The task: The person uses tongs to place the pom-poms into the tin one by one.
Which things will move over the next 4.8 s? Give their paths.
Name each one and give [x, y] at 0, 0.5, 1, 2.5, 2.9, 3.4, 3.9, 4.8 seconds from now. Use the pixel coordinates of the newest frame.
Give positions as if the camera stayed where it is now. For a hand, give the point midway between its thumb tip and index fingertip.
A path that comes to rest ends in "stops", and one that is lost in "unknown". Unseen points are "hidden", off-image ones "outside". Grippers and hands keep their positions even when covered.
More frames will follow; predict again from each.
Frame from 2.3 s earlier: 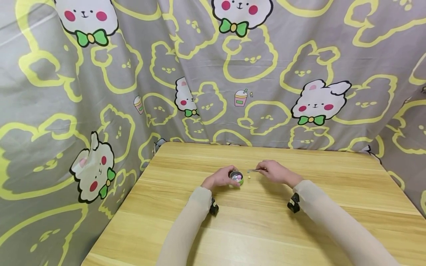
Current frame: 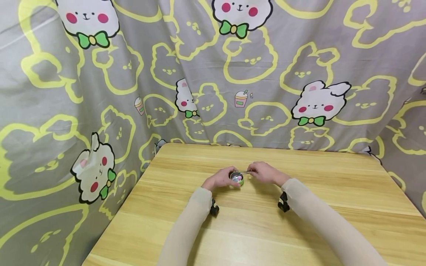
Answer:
small metal tongs: [246, 172] [254, 169] [264, 172] [257, 176] [258, 176] [261, 176] [263, 173] [254, 172]
right hand: [250, 174] [257, 172] [265, 175] [260, 178] [261, 178] [264, 178] [266, 176] [257, 174]

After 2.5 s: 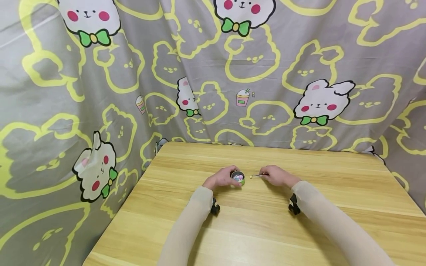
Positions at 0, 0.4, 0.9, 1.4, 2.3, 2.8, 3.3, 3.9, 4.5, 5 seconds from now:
small metal tongs: [259, 175] [260, 175] [263, 175] [264, 173] [256, 172] [250, 173] [248, 173] [247, 173] [251, 170] [264, 169]
yellow pom-pom: [251, 177] [252, 177] [254, 177] [255, 174] [247, 173] [242, 174] [239, 176] [239, 177] hidden hidden
right hand: [262, 178] [263, 178] [266, 177] [267, 175] [259, 173] [253, 174] [250, 175] [249, 175] [254, 172] [267, 172]

